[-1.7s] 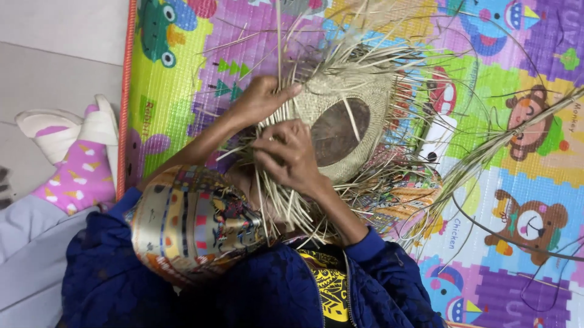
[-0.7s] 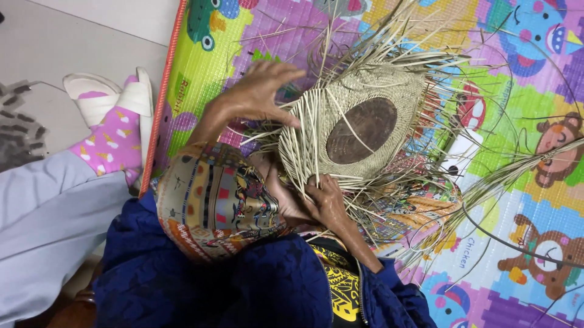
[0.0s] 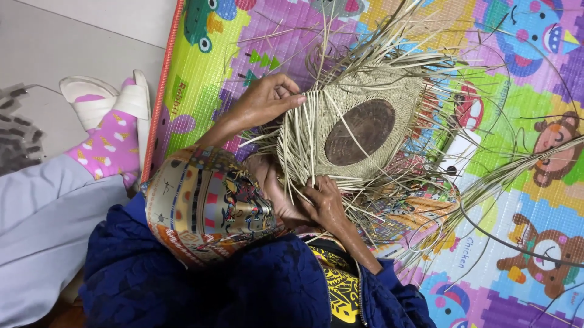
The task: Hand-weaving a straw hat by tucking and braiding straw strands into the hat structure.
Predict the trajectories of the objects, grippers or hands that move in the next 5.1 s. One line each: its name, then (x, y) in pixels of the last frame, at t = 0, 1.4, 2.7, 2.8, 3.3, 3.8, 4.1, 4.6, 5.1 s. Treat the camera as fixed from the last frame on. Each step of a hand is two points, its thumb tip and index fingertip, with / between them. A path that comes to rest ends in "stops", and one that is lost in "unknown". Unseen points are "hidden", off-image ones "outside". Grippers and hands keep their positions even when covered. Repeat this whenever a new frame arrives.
left hand: (298, 99)/(294, 93) (279, 115)/(287, 108) (307, 114)/(313, 105) (305, 116)/(313, 106) (269, 122)/(280, 107) (298, 121)/(285, 109) (312, 101)/(299, 115) (306, 102)/(304, 112) (305, 108)/(298, 111)
right hand: (300, 197)/(301, 193) (347, 180)/(359, 165) (353, 141)/(391, 122) (346, 144)/(385, 127) (372, 169)/(388, 149) (307, 142)/(320, 117) (303, 144)/(312, 122) (301, 144)/(305, 129) (303, 130)/(305, 110)

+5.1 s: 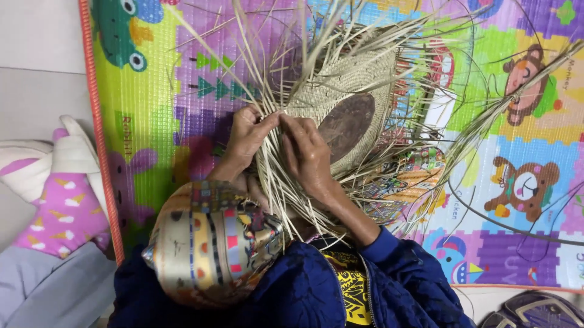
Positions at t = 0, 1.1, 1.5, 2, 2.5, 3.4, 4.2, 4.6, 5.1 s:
left hand: (282, 114)/(276, 118) (280, 112)/(272, 108) (288, 109)/(265, 84) (289, 109)/(270, 102) (286, 105)/(262, 101) (262, 122)/(263, 118) (253, 121)/(259, 120) (265, 114)/(262, 120) (265, 111)/(265, 103)
right hand: (285, 136)/(283, 116) (288, 126)/(293, 113) (256, 172)/(259, 162) (234, 174)/(225, 149) (229, 186)/(210, 156) (218, 182)/(205, 149) (214, 170)/(221, 167) (209, 182)/(209, 172) (308, 120)/(301, 99)

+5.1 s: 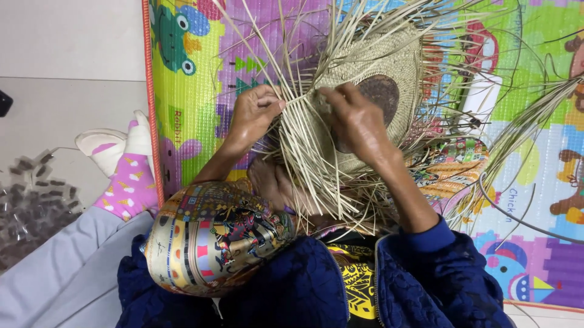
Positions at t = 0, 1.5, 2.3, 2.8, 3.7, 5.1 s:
right hand: (327, 112)/(317, 92) (288, 121)/(287, 117) (324, 109)/(340, 73) (292, 108)/(293, 104) (285, 97)/(289, 93) (293, 96)/(297, 88)

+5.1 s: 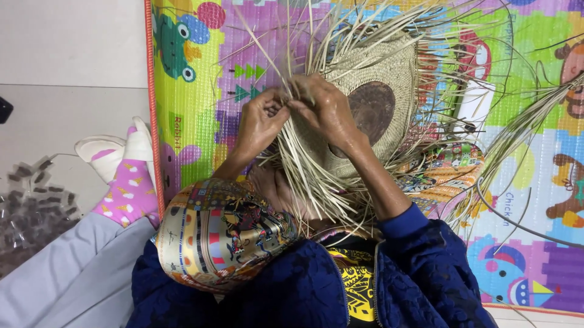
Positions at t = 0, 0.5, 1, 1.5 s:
left hand: (286, 104)/(287, 97) (288, 102)/(288, 101) (290, 103)/(289, 110) (294, 107)/(292, 97)
right hand: (291, 100)/(295, 92) (295, 112)/(297, 109) (296, 100)/(296, 99) (299, 104)/(299, 103)

